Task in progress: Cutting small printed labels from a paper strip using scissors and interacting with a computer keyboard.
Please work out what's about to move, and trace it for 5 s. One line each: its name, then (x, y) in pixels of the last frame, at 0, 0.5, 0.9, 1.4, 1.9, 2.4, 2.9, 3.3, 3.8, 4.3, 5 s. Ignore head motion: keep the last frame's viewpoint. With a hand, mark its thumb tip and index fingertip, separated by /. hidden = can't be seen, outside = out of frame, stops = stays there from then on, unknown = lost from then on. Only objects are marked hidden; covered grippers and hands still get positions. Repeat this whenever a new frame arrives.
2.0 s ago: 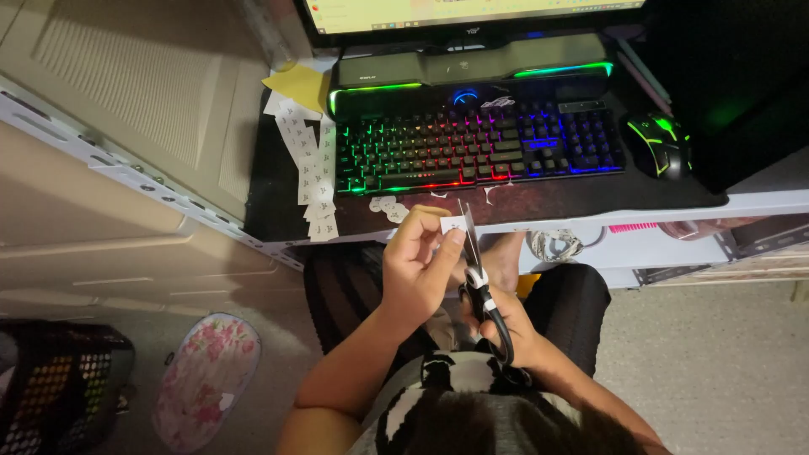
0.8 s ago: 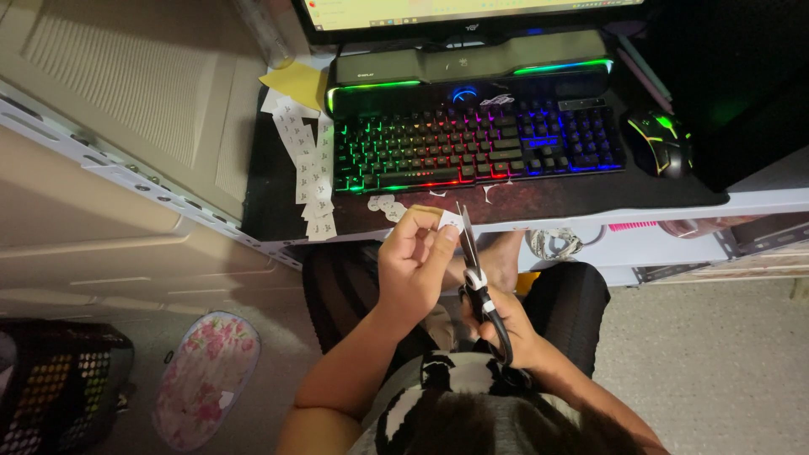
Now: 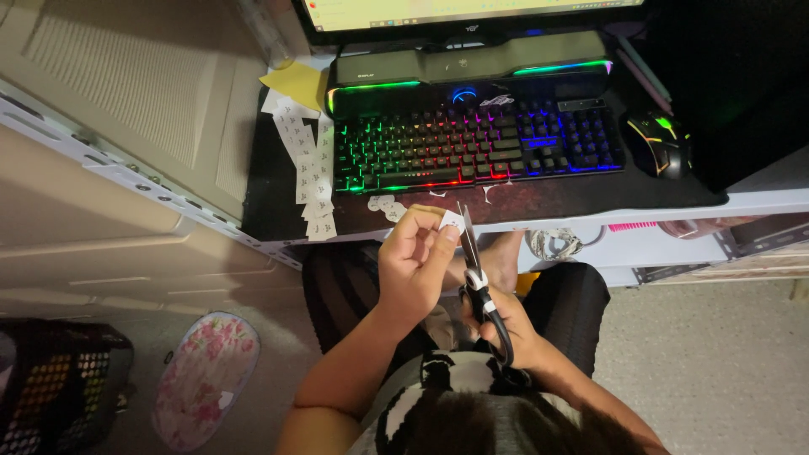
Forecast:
right hand: (487, 335)/(467, 321) (487, 333)/(469, 324) (488, 334)/(472, 326) (487, 337)/(473, 327) (488, 336)/(473, 329) (487, 337)/(472, 331) (489, 338)/(472, 330) (489, 339)/(474, 331) (489, 340)/(475, 334) (489, 341)/(473, 332) (484, 346)/(477, 340)

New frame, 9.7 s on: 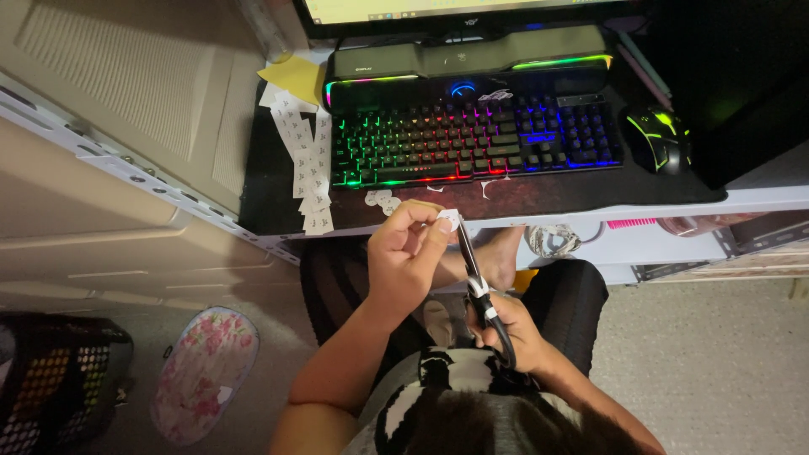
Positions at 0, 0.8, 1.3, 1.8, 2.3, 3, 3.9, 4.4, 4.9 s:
small white printed label: (449, 219) (452, 222) (454, 226) (457, 226) (458, 225) (456, 227) stops
left hand: (447, 222)/(446, 231) (448, 223)/(446, 231) (453, 225)/(448, 234) (458, 227)/(454, 233) (461, 224)/(456, 230) (458, 223)/(452, 233) (461, 230)/(455, 236) stops

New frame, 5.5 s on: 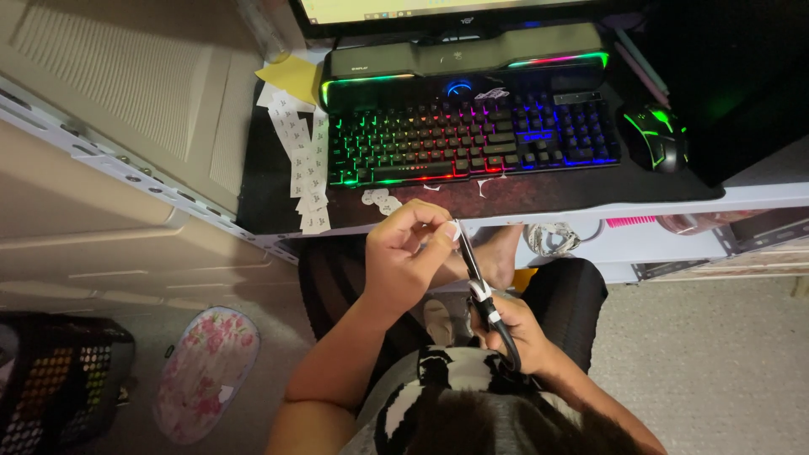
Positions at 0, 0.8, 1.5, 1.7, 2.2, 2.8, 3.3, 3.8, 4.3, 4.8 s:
black and white scissors: (483, 296) (471, 298) (462, 304) (461, 304) (474, 270) (446, 188) (291, 186) (286, 163) stops
small white printed label: (454, 230) (443, 232) (435, 238) (432, 237) (390, 206) stops
left hand: (451, 227)/(448, 234) (436, 229)/(432, 238) (424, 239)/(419, 249) (422, 240)/(415, 250) (310, 176)/(306, 185) (355, 201)/(355, 204) (313, 190)/(286, 175) (299, 181)/(278, 156) (378, 166)/(351, 129) (354, 167)/(342, 128)
right hand: (493, 341)/(482, 336) (481, 343)/(474, 338) (473, 349)/(464, 341) (473, 348)/(469, 343) (477, 296)/(488, 292) (479, 221)/(480, 193) (315, 222)/(318, 196) (527, 168)/(535, 154) (631, 124)/(650, 108) (418, 181)/(443, 126)

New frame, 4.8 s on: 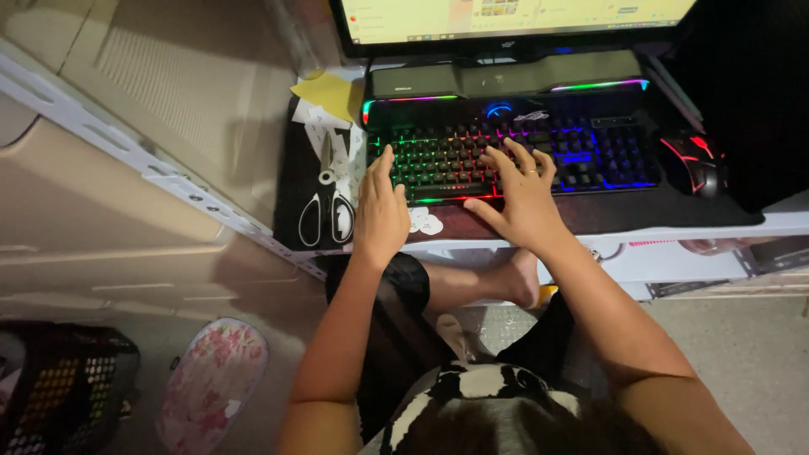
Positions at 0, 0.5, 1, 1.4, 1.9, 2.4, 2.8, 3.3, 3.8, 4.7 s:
left hand: (397, 186)/(388, 148) (400, 184)/(400, 150) (405, 186)/(405, 154) (403, 187)/(405, 155) (403, 186)/(404, 155) (424, 189)/(419, 155) (443, 179)/(421, 157) (422, 181)/(407, 159) (397, 177)/(405, 156) (400, 184)/(411, 162)
right hand: (462, 202)/(489, 148) (470, 202)/(487, 173) (474, 177)/(489, 157) (472, 187)/(485, 154) (439, 205)/(451, 158) (470, 201)/(482, 186) (462, 193)/(486, 152) (517, 174)/(514, 167) (501, 179)/(503, 175) (481, 182)/(487, 169)

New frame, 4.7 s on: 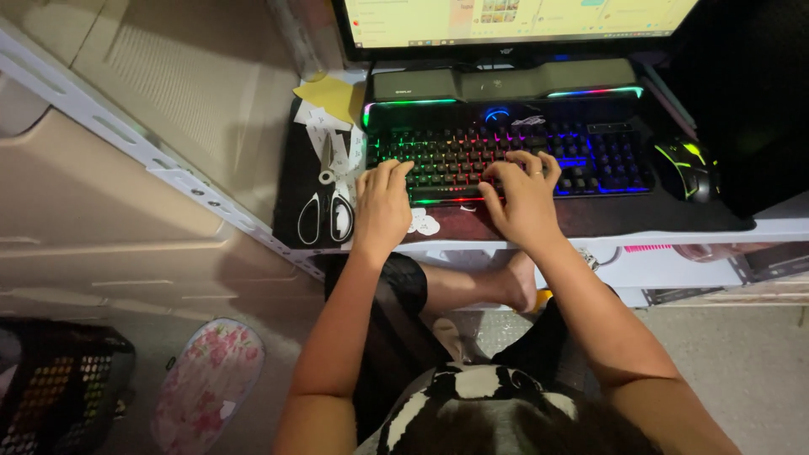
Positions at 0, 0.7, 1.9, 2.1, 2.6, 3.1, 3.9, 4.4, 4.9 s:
left hand: (401, 185)/(411, 164) (398, 181)/(404, 151) (414, 183)/(410, 150) (431, 190)/(429, 154) (438, 193)/(432, 161) (438, 193)/(429, 158) (418, 184)/(406, 151) (340, 210)/(309, 190) (340, 208)/(310, 190)
right hand: (480, 185)/(486, 172) (474, 190)/(483, 155) (447, 189)/(465, 147) (462, 194)/(477, 157) (462, 185)/(473, 160) (508, 175)/(534, 140) (526, 182)/(550, 151) (570, 193)/(587, 179) (659, 162)/(681, 134)

